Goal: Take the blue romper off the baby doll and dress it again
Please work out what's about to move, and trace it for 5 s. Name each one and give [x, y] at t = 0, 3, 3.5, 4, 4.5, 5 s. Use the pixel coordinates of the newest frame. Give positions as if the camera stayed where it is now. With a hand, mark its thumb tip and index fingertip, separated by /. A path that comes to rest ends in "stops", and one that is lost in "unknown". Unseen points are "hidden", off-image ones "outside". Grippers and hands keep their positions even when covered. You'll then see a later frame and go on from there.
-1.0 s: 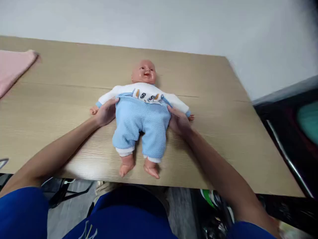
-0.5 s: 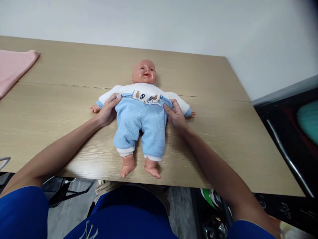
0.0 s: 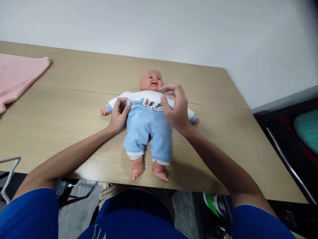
right hand: [161, 98]/[159, 91] [142, 98]/[142, 90] [144, 98]/[145, 90] [146, 96]/[147, 90] [149, 100]/[150, 94] [179, 123]/[182, 109]

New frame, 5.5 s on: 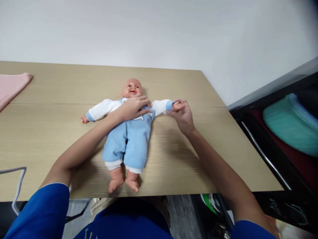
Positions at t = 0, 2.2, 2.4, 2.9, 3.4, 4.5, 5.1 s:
left hand: [152, 111]/[149, 109] [139, 104]/[141, 100] [138, 105]/[142, 101] [144, 106]/[145, 103] [134, 105]/[132, 103] [115, 119]/[112, 118] [122, 183]/[115, 158]
right hand: [165, 111]/[174, 102] [147, 106]/[149, 104] [153, 122]/[155, 109] [168, 118]/[170, 112] [152, 123]/[153, 121] [152, 124]/[152, 117] [129, 189]/[122, 166]

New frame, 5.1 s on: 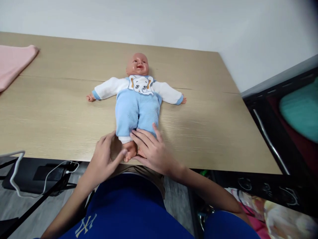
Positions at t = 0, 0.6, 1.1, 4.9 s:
left hand: [125, 151]/[120, 130] [120, 157]/[116, 138] [150, 111]/[146, 98] unknown
right hand: [131, 158]/[126, 136] [152, 143]/[157, 127] [172, 104]/[176, 91] [125, 98]/[127, 101]

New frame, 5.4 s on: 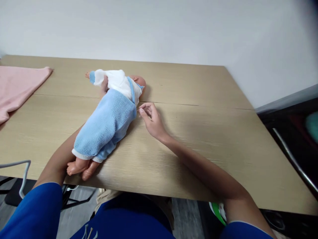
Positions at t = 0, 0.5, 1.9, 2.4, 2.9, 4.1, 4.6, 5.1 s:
baby doll in white top: hidden [129, 114] [149, 134] outside outside outside [129, 222] [131, 222]
blue fleece romper: hidden [123, 132] [145, 149] outside [151, 228] outside [155, 215] [159, 216]
right hand: [140, 109]/[141, 109] [165, 122]/[161, 119] [174, 135]/[175, 118] outside outside [152, 230]/[136, 201] [118, 175]/[119, 183] [140, 170]/[140, 169]

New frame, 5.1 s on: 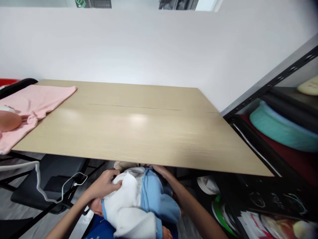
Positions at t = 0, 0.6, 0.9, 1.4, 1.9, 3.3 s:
baby doll in white top: [135, 199] [133, 196] [134, 195] [134, 194] [135, 195] [130, 193]
blue fleece romper: [159, 198] [156, 195] [155, 196] [154, 195] [173, 196] hidden
left hand: [121, 182]/[118, 182] [122, 179]/[121, 179] [123, 178]/[122, 178] [123, 177]/[123, 177] [122, 178]/[123, 178] [111, 168]/[114, 176]
right hand: [142, 159]/[142, 160] [170, 190]/[169, 190] [170, 193]/[170, 195] [168, 194]/[170, 198] [192, 192]/[192, 193] [151, 173]/[146, 168]

